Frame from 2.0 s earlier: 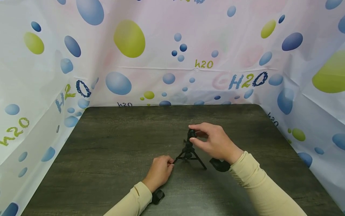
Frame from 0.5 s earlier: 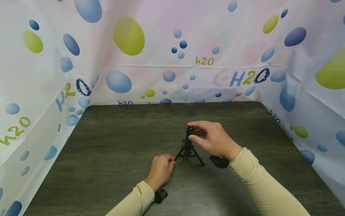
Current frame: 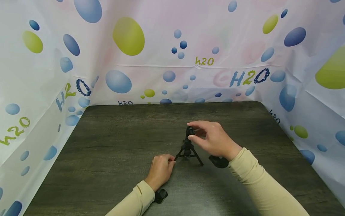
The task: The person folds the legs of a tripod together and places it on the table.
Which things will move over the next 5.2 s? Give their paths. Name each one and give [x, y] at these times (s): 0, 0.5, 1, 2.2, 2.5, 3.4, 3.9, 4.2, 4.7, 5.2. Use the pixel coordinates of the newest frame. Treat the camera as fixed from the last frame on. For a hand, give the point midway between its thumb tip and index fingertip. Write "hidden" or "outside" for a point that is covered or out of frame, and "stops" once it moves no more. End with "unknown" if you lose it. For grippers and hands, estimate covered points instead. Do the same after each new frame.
left hand: [175, 162] [176, 160] [175, 159] [177, 156] [177, 156] stops
right hand: [188, 132] [187, 132] [186, 132] [185, 133] [185, 133] [189, 135] [194, 147] [193, 156] stops

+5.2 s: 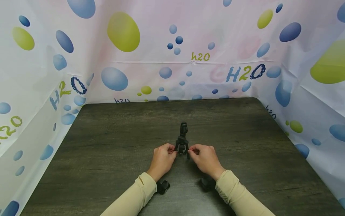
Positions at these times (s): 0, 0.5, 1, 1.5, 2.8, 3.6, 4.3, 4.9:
right hand: [188, 151] [188, 151] [187, 151] [183, 156] [183, 155] [188, 150] [187, 152] [186, 153]

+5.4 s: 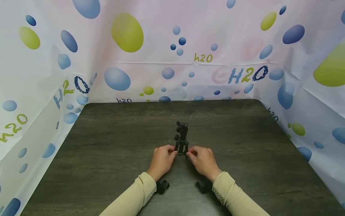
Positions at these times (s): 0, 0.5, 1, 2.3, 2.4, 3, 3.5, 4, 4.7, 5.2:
left hand: [177, 152] [177, 151] [176, 150] [177, 131] [179, 129] [184, 126] [184, 126] [183, 125] [170, 128] [163, 134]
right hand: [187, 154] [187, 154] [186, 154] [189, 150] [189, 148] [185, 145] [183, 146] [184, 145] [195, 141] [198, 141]

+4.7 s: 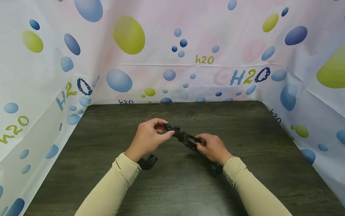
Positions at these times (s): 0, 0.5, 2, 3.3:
small black tripod: [182, 137] [182, 139] [179, 148] [177, 149]
left hand: [171, 130] [164, 136] [159, 147] [158, 148]

